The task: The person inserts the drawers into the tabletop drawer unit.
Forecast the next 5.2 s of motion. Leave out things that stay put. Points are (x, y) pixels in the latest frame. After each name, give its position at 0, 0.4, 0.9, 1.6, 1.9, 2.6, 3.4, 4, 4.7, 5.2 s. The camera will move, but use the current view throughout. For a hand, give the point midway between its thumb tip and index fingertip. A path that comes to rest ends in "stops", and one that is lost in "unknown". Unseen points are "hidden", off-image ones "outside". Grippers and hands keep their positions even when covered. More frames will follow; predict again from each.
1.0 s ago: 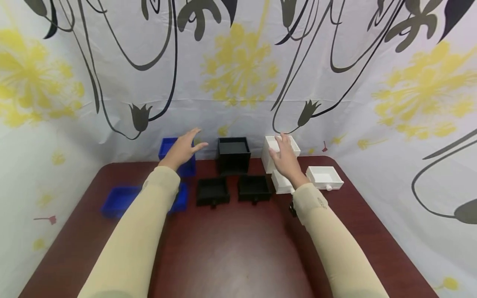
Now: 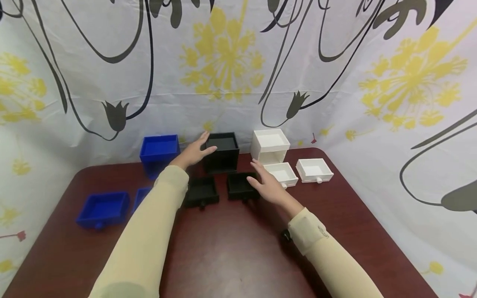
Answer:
black drawer with knob: (242, 185) (242, 185) (242, 185) (243, 185) (242, 184) (237, 180) (226, 177) (222, 176) stops
right hand: (253, 170) (259, 178) (253, 201) (246, 199) (246, 196) (240, 191) (230, 188) (227, 185) stops

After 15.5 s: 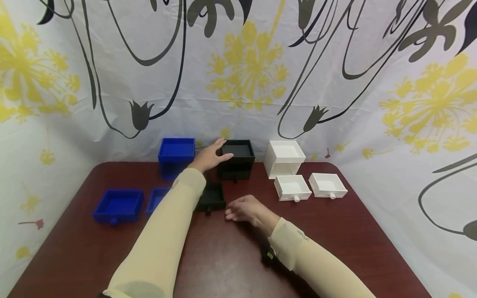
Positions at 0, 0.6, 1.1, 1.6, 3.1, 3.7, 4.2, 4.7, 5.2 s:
black drawer with knob: (210, 196) (210, 195) (213, 195) (226, 191) (239, 179) (239, 176) stops
right hand: (232, 206) (211, 206) (214, 207) (229, 202) (242, 187) stops

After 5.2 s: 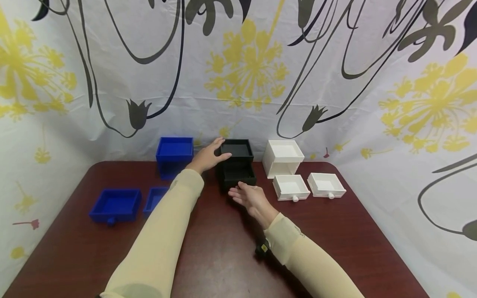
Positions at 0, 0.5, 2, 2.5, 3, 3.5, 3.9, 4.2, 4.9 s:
right hand: (241, 184) (239, 184) (240, 179) (240, 179) (239, 178) (239, 177) stops

